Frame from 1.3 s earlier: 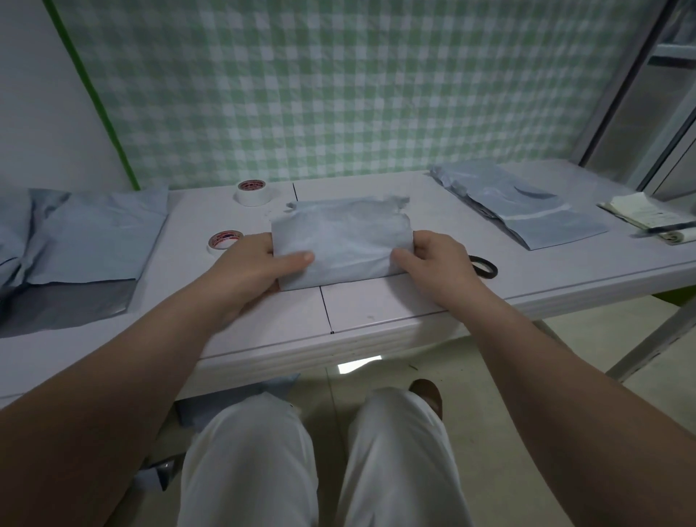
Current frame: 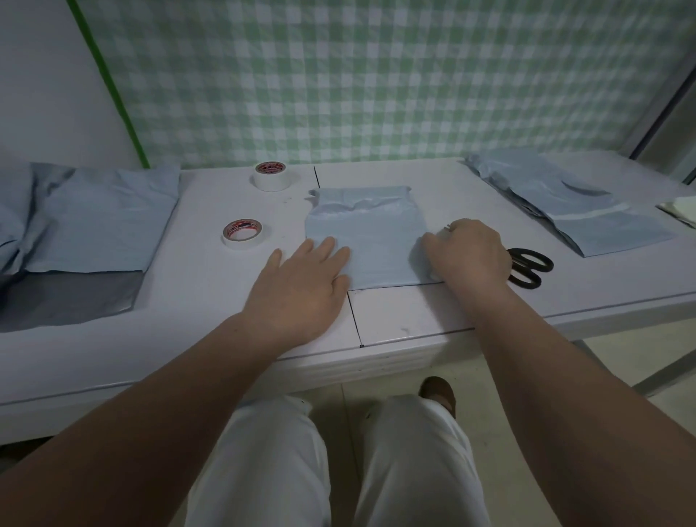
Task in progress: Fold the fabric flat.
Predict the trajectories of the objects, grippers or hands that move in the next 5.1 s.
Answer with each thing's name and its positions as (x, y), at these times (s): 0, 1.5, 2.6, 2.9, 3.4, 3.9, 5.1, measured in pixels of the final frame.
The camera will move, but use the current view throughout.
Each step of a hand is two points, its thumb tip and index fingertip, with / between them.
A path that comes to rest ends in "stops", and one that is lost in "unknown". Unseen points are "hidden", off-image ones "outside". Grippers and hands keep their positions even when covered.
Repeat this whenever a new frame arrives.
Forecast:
left hand: (343, 265)/(348, 243) (321, 264)/(305, 258) (319, 264)/(306, 232) (321, 263)/(308, 229) (337, 266)/(322, 233) (343, 266)/(325, 232) (343, 283)/(378, 283)
right hand: (437, 235)/(443, 245) (336, 252)/(340, 261) (334, 255)/(332, 256) (335, 256)/(332, 255) (347, 261)/(346, 252) (390, 266)/(396, 250) (435, 276)/(430, 228)

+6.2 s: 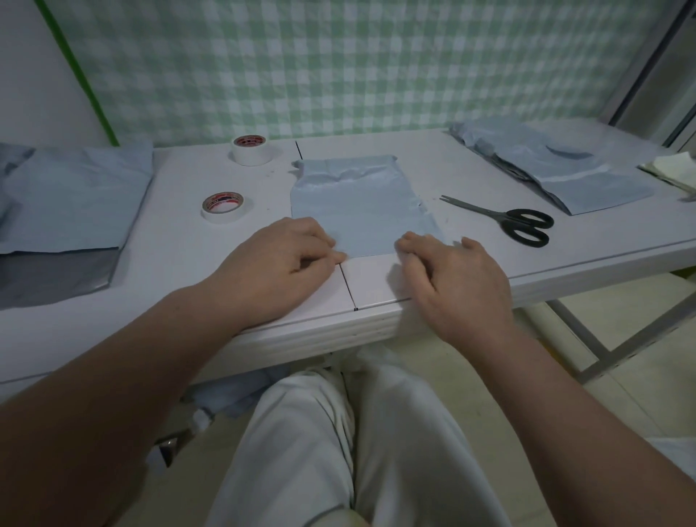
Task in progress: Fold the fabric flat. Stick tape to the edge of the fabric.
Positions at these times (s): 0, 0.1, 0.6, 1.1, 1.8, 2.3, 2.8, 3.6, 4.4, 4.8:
narrow white tape roll: (223, 206) (223, 206) (223, 206) (223, 206) (305, 154) (309, 142) (318, 154) (319, 155) (335, 155) (338, 151)
left hand: (338, 253)/(345, 261) (338, 253)/(343, 261) (294, 261)/(303, 265) (292, 259)/(305, 258) (296, 148)/(299, 146) (293, 140)/(303, 130) (318, 158)/(316, 124) (296, 155)/(295, 142) (294, 150)/(297, 130) (298, 166)/(298, 157)
right hand: (416, 250)/(407, 256) (422, 247)/(406, 246) (427, 245)/(408, 241) (433, 220)/(429, 234) (317, 134)/(306, 121) (320, 123)/(306, 117) (318, 129)/(313, 127) (309, 158)/(310, 158) (312, 145)/(334, 166) (323, 121)/(341, 146)

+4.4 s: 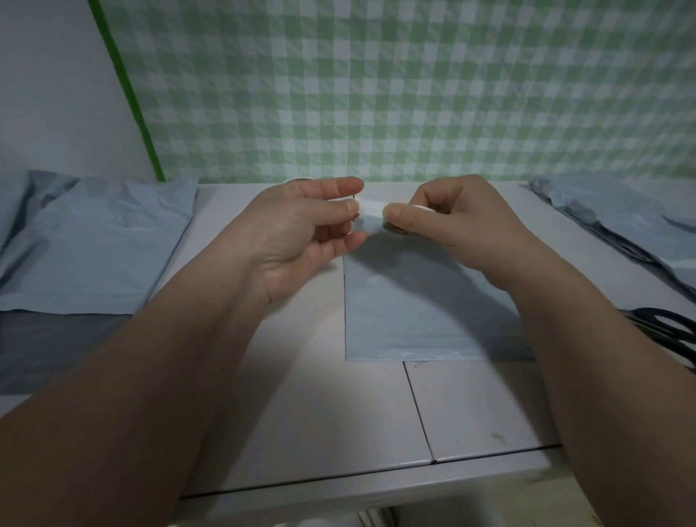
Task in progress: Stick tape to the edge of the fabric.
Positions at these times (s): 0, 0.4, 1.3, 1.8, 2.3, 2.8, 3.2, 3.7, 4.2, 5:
narrow white tape roll: (407, 218) (412, 215) (422, 256) (417, 261) (414, 261) (412, 262) (412, 261) (413, 259) (414, 260) (440, 265)
left hand: (359, 212)/(366, 189) (359, 228)/(361, 219) (355, 262)/(354, 248) (353, 265)/(349, 255) (347, 262)/(351, 257) (341, 256)/(353, 255) (334, 236)/(354, 222) (408, 301)/(372, 247) (412, 301)/(369, 249) (411, 301)/(366, 251)
right hand: (382, 208)/(404, 232) (402, 181)/(422, 215) (393, 243)/(423, 254) (392, 250)/(418, 261) (389, 250)/(410, 262) (386, 250)/(407, 261) (384, 252)/(407, 265) (373, 251)/(402, 265) (388, 222)/(410, 253) (420, 251)/(427, 255)

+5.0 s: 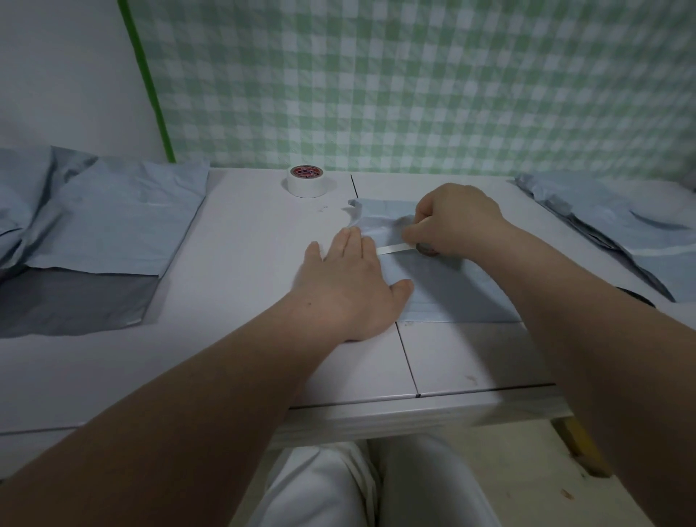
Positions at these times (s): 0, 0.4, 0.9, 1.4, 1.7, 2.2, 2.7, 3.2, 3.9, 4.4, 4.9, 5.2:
small light blue plastic mailer bag: (419, 261) (414, 262) (409, 262) (415, 260) (419, 261) (420, 259) (418, 260) (417, 259) (416, 255) (391, 265) stops
narrow white tape roll: (430, 241) (419, 235) (420, 237) (432, 234) (427, 235) (444, 234) (446, 234) (443, 238) (441, 237) (421, 247) stops
left hand: (403, 274)/(365, 232) (404, 275)/(365, 231) (407, 273)/(381, 228) (428, 272)/(391, 259) (435, 282)/(397, 242) (437, 285)/(398, 239) (436, 284)/(399, 239) (436, 284)/(400, 239) (445, 284)/(419, 241) (380, 278)/(366, 239) (419, 274)/(397, 201) (429, 279)/(411, 200)
right hand: (413, 232)/(419, 236) (412, 226)/(417, 231) (411, 238)/(428, 240) (419, 216)/(422, 223) (430, 235)/(424, 224) (462, 223)/(440, 208) (464, 219)/(433, 207) (461, 226)/(430, 208) (457, 232)/(438, 190) (427, 251)/(414, 234) stops

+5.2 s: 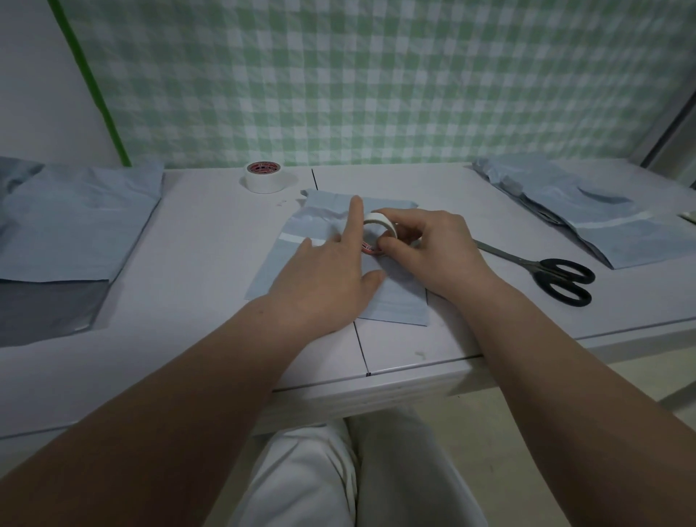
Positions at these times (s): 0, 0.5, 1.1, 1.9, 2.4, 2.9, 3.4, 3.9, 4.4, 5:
narrow white tape roll: (375, 234) (381, 233) (400, 234) (396, 234) (418, 234) (423, 235) (420, 232) (420, 226) (420, 235) (427, 244)
left hand: (383, 264)/(361, 188) (387, 270)/(356, 207) (391, 271)/(364, 237) (400, 280)/(373, 235) (400, 280)/(371, 236) (400, 279)/(376, 236) (400, 279)/(383, 237) (400, 280)/(365, 232) (400, 279)/(371, 235) (401, 279)/(374, 234)
right hand: (376, 235)/(365, 218) (391, 236)/(381, 208) (410, 227)/(397, 207) (406, 234)/(396, 217) (428, 222)/(405, 206) (427, 221)/(403, 208) (412, 250)/(393, 209) (417, 253)/(397, 195) (416, 216)/(409, 214) (418, 215)/(405, 231)

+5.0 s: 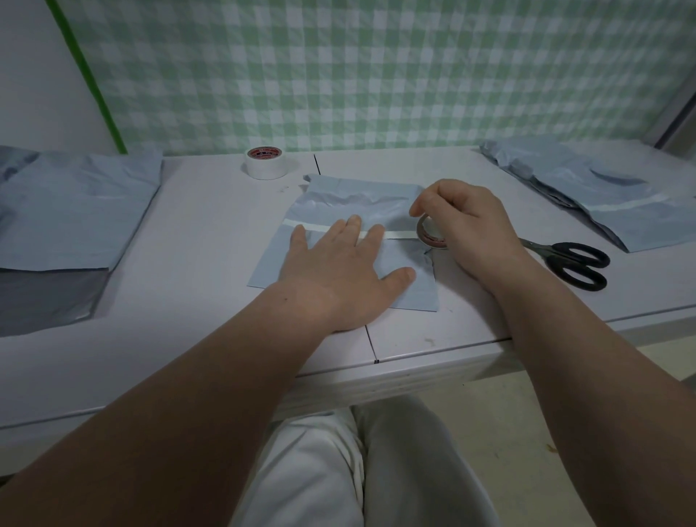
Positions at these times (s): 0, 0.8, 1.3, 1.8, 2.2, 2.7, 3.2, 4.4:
narrow white tape roll: (435, 228) (430, 223) (437, 226) (435, 225) (457, 226) (459, 227) (448, 228) (455, 226)
left hand: (409, 264)/(379, 219) (407, 263)/(393, 226) (417, 259)/(406, 231) (419, 261)/(416, 226) (417, 262)/(413, 226) (417, 261)/(424, 230) (422, 262)/(433, 232) (326, 234)/(328, 214)
right hand: (425, 197)/(412, 215) (418, 208)/(389, 190) (410, 204)/(420, 192) (441, 222)/(425, 198) (478, 211)/(451, 191) (485, 218)/(458, 204) (471, 223)/(441, 195) (478, 230)/(449, 198)

